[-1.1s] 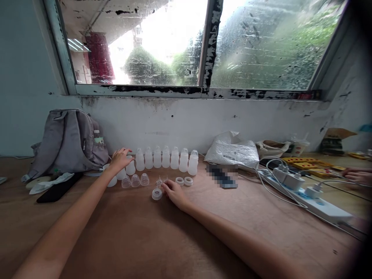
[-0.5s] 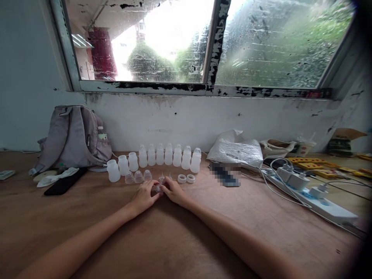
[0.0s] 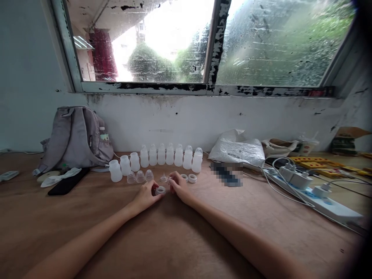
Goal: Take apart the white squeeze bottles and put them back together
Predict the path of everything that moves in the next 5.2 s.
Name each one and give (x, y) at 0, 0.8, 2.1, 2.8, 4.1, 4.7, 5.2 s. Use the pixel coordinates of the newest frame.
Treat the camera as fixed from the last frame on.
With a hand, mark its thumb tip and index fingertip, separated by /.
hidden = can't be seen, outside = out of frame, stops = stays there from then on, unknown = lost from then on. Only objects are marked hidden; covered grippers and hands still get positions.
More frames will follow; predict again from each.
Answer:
white screw collar ring: (160, 191) (160, 192) (161, 192) (186, 189) hidden hidden hidden
clear silicone nipple: (170, 180) (176, 178) stops
right hand: (171, 180)/(169, 179) (179, 178)/(176, 175) (178, 179)/(175, 174) (189, 192)/(188, 190) (189, 187)/(187, 177) (191, 186)/(189, 176) (193, 185)/(189, 177)

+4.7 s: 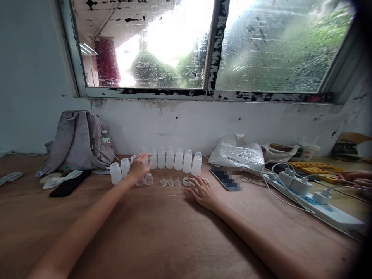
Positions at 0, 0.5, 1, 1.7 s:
white bottle with clear cap: (145, 158) (146, 158) (173, 200) (174, 210)
left hand: (152, 163)/(152, 157) (149, 147)/(146, 147) (157, 195)/(157, 192) (162, 221)/(158, 212)
right hand: (190, 189)/(188, 180) (192, 188)/(189, 181) (185, 193)/(179, 192) (182, 201)/(182, 206)

